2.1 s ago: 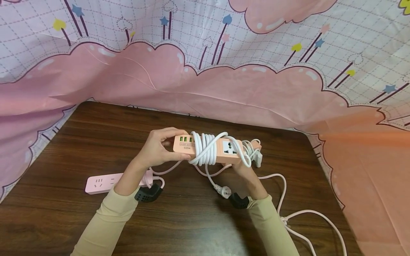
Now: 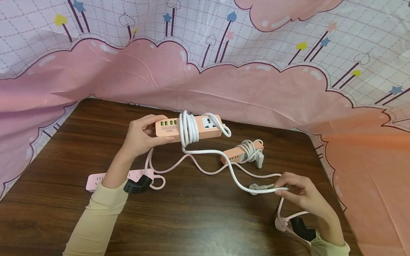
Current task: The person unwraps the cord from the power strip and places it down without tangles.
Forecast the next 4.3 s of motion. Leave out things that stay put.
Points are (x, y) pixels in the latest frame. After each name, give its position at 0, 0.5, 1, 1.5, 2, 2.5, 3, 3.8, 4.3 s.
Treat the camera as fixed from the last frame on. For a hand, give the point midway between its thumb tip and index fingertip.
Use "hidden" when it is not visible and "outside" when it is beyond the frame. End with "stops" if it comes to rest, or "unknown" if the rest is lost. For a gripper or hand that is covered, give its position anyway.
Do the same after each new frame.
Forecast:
peach power strip with white cord: (189, 128) (192, 128) (194, 129) (196, 130) (197, 133) (202, 145) (197, 135) (197, 140) (193, 131)
left hand: (174, 129) (176, 129) (178, 129) (180, 130) (180, 132) (185, 140) (182, 135) (180, 137) (177, 131)
right hand: (276, 191) (263, 210) (261, 211) (234, 175) (215, 167) (242, 139) (243, 169) (273, 135) (312, 160)

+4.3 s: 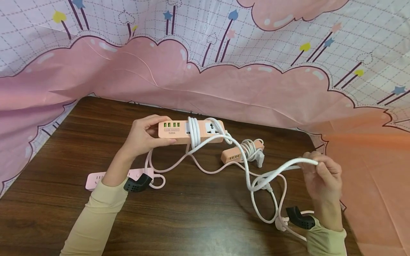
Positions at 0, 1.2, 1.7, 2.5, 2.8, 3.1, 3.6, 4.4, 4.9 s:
peach power strip with white cord: (192, 132) (189, 127) (190, 128) (193, 129) (193, 130) (194, 135) (194, 138) (194, 135) (196, 142)
right hand: (313, 163) (268, 214) (263, 206) (226, 162) (218, 167) (230, 152) (265, 151) (246, 152) (274, 131)

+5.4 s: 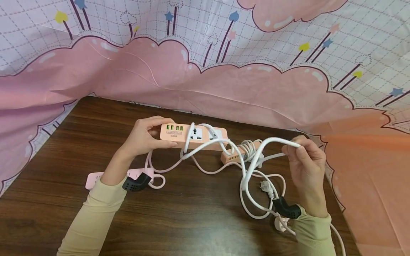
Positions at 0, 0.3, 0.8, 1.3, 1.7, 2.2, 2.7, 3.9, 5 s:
peach power strip with white cord: (194, 137) (192, 130) (189, 125) (191, 126) (191, 126) (192, 128) (191, 129) (191, 133) (158, 131)
left hand: (178, 134) (175, 128) (172, 126) (174, 126) (173, 127) (174, 127) (174, 129) (174, 131) (142, 130)
right hand: (294, 146) (275, 169) (260, 195) (261, 207) (258, 208) (243, 192) (217, 161) (253, 155) (287, 150)

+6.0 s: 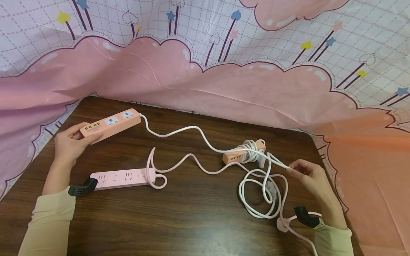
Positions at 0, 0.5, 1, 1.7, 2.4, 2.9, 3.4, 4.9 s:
peach power strip with white cord: (111, 126) (104, 133) (103, 138) (103, 142) stops
left hand: (100, 129) (93, 135) (92, 142) (94, 148) (125, 130) (189, 138) (224, 151) (235, 150)
right hand: (290, 169) (288, 209) (276, 209) (270, 206) (275, 177) (268, 162) (265, 157) (262, 153)

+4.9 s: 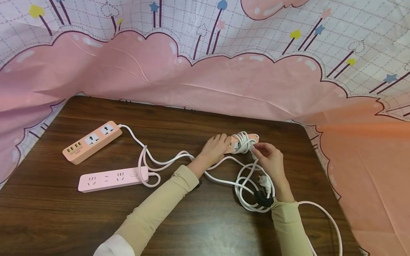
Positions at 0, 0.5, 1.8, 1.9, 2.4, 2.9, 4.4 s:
peach power strip with white cord: (238, 144) (236, 142) (213, 144) (211, 143) (201, 145) (201, 148) (194, 123)
left hand: (228, 145) (227, 144) (204, 145) (201, 145) (191, 146) (192, 149) (180, 128)
right hand: (255, 147) (254, 146) (239, 138) (236, 138) (223, 138) (224, 143) (235, 182)

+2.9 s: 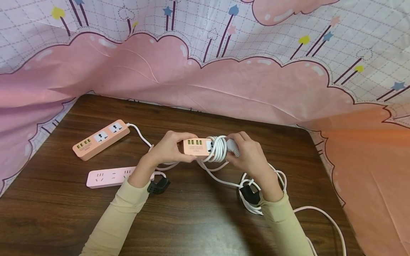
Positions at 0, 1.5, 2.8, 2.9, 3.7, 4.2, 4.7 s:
peach power strip with white cord: (209, 148) (202, 124) (201, 137) (200, 138) (194, 128) (196, 143) (191, 138)
left hand: (199, 149) (188, 128) (186, 137) (185, 138) (178, 130) (181, 141) (176, 137)
right hand: (231, 144) (240, 183) (228, 141) (233, 141) (234, 162) (256, 141) (280, 158)

